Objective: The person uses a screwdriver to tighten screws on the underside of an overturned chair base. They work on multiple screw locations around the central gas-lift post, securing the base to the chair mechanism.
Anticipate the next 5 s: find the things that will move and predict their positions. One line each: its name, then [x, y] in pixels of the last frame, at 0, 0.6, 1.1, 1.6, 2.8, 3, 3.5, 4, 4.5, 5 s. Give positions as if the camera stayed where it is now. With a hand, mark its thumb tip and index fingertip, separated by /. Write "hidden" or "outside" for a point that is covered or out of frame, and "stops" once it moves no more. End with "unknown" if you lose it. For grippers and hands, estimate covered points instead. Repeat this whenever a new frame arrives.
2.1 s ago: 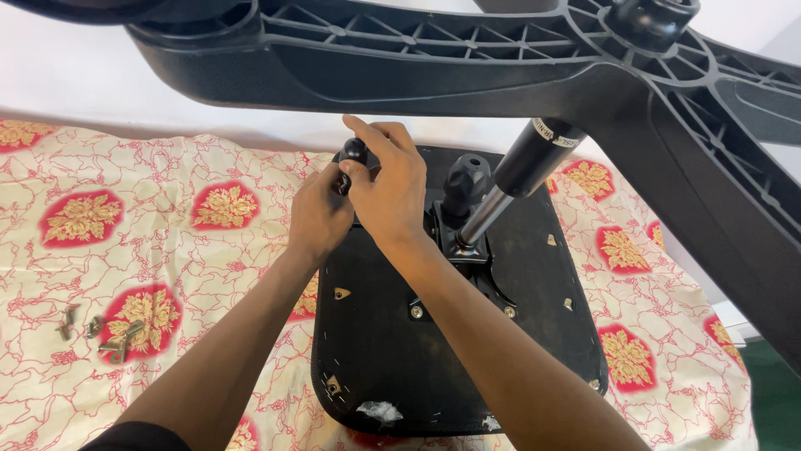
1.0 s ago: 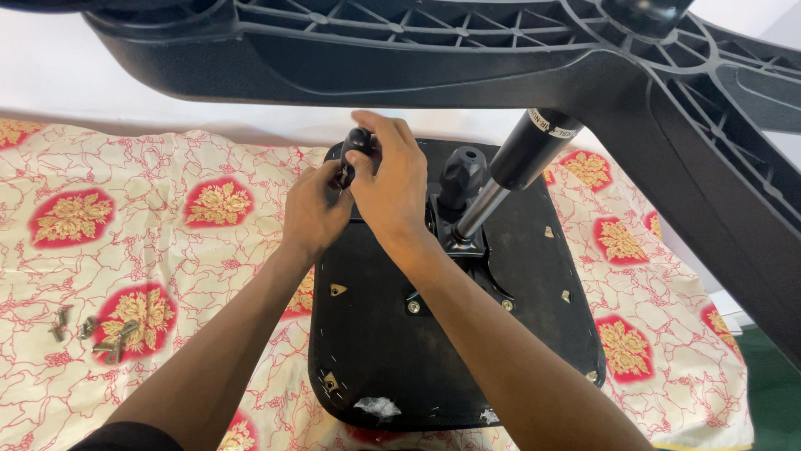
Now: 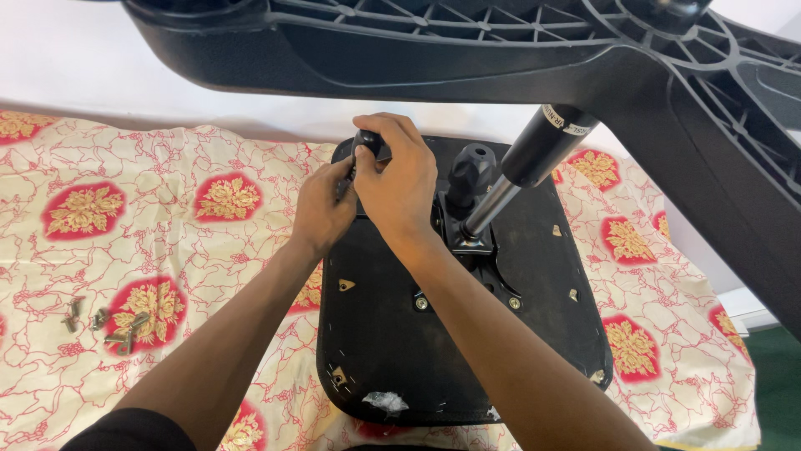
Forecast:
left hand: [358, 182]/[357, 158] [359, 181]/[351, 166] [360, 180]/[349, 170] [365, 188]/[360, 168] [365, 182]/[349, 164] [371, 185]/[352, 161] [364, 192]/[355, 161] [342, 200]/[351, 165] [314, 184]/[326, 167] [329, 189]/[343, 160]
right hand: [360, 148]/[356, 121] [353, 151]/[362, 114] [350, 152]/[362, 111] [339, 151]/[366, 131] [352, 151]/[364, 123] [352, 142]/[363, 125] [369, 152]/[366, 121] [357, 156]/[372, 113] [349, 149]/[368, 133] [362, 145]/[360, 115]

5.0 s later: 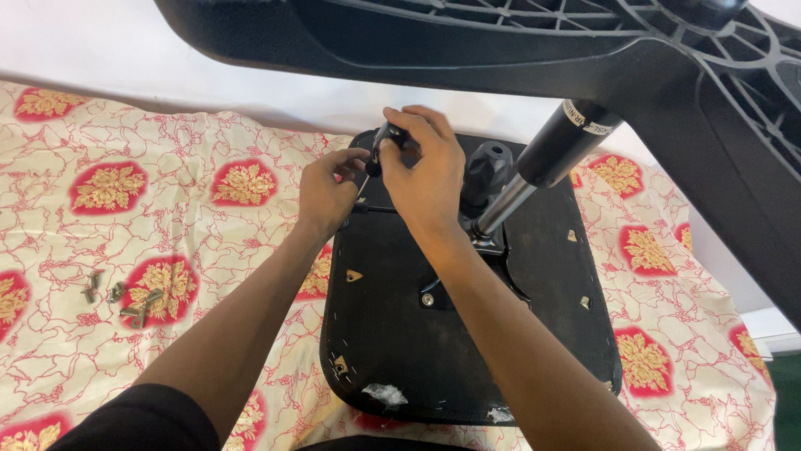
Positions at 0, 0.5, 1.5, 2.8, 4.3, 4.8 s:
left hand: [349, 182]/[365, 154] [342, 180]/[356, 155] [343, 180]/[356, 156] [354, 184]/[362, 167] [372, 183]/[366, 166] [345, 188]/[357, 158]
right hand: [385, 139]/[386, 108] [373, 132]/[369, 103] [358, 133]/[372, 109] [363, 151]/[371, 122] [354, 153]/[365, 116] [384, 141]/[385, 110]

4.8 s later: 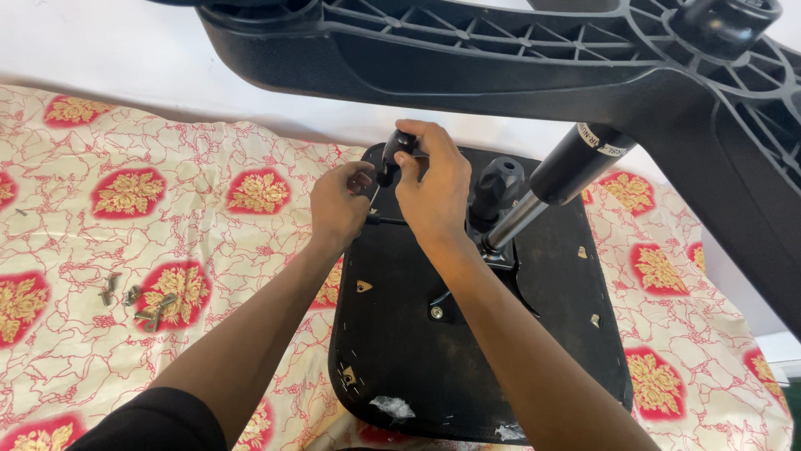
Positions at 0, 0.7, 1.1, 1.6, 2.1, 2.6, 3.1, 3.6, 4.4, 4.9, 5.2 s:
left hand: [356, 197]/[368, 168] [364, 198]/[376, 163] [366, 200]/[377, 168] [395, 194]/[386, 172] [386, 198]/[385, 166] [354, 199]/[372, 171] [361, 199]/[376, 173] [366, 199]/[375, 168] [370, 198]/[380, 181] [354, 198]/[369, 189] [359, 199]/[368, 195]
right hand: [397, 152]/[399, 122] [387, 146]/[388, 114] [371, 146]/[381, 126] [374, 161]/[401, 135] [397, 159]/[404, 126] [399, 154]/[412, 124] [369, 149]/[392, 130] [395, 151]/[397, 123] [398, 147]/[395, 119] [393, 144]/[400, 123] [377, 154]/[384, 129]

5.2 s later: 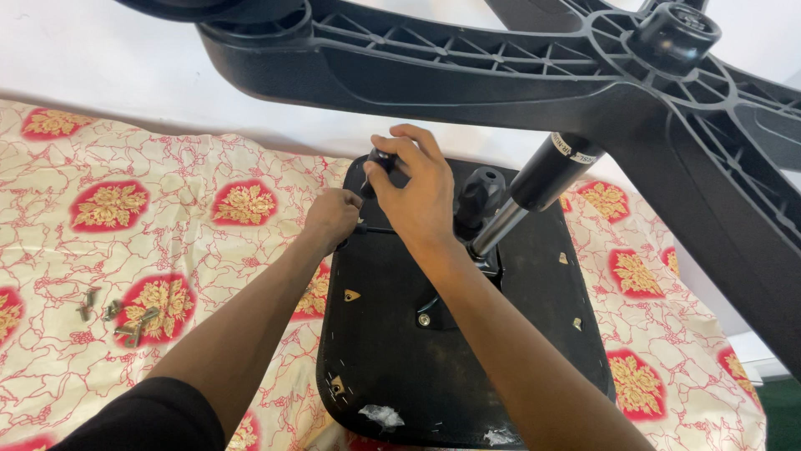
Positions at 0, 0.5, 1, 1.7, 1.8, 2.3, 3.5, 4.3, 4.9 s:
left hand: [351, 209]/[359, 205] [361, 215]/[364, 209] [363, 213]/[367, 208] [370, 213]/[365, 210] [366, 212]/[366, 209] [367, 210]/[364, 210] [376, 210]/[363, 215] [371, 213]/[368, 209] [368, 209]/[360, 213]
right hand: [368, 164]/[373, 140] [379, 158]/[376, 130] [386, 155]/[396, 125] [376, 157]/[388, 130] [380, 159]/[399, 127] [374, 150]/[384, 129] [375, 151]/[385, 129] [378, 150]/[384, 124] [372, 161]/[378, 128]

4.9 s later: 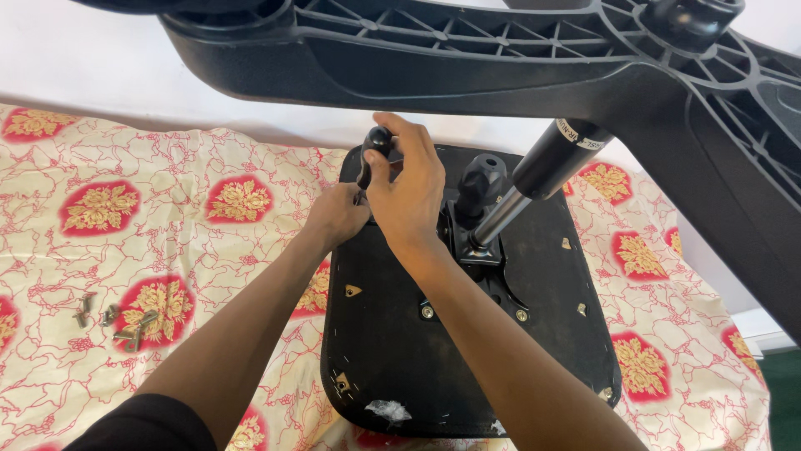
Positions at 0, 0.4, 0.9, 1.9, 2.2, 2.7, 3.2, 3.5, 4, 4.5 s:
right hand: [370, 154]/[377, 119] [349, 156]/[370, 138] [374, 150]/[375, 112] [342, 149]/[374, 130] [370, 142]/[375, 114] [367, 154]/[377, 132] [349, 156]/[375, 134] [364, 155]/[385, 118] [358, 154]/[378, 130] [381, 147]/[386, 117]

